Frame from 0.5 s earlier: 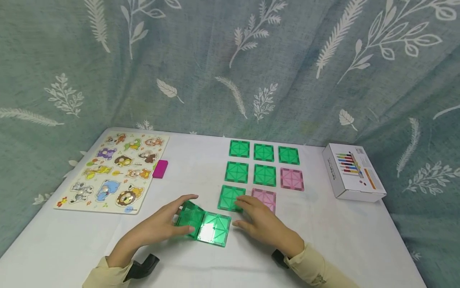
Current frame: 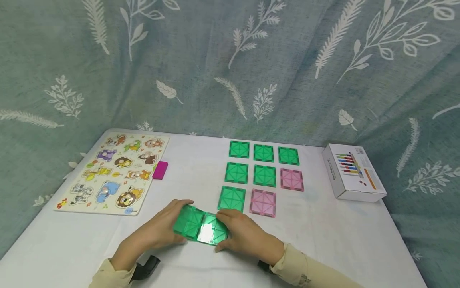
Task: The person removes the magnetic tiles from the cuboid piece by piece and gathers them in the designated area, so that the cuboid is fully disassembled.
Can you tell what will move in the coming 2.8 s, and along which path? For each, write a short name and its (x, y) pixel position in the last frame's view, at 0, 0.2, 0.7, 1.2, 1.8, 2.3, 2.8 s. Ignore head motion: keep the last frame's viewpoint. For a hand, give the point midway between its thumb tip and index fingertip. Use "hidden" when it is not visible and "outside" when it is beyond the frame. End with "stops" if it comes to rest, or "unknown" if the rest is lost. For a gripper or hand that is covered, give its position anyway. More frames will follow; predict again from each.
green square magnetic tile: (189, 222) (189, 224) (191, 227) (196, 226) (208, 230) (213, 232) (218, 233)
green square magnetic tile: (213, 230) (213, 230) (216, 233) (238, 228) (294, 209) stops
left hand: (182, 220) (182, 224) (185, 227) (189, 228) (201, 232) (207, 233) (211, 234)
right hand: (207, 231) (205, 232) (208, 234) (230, 228) (283, 211) (283, 207) (282, 205)

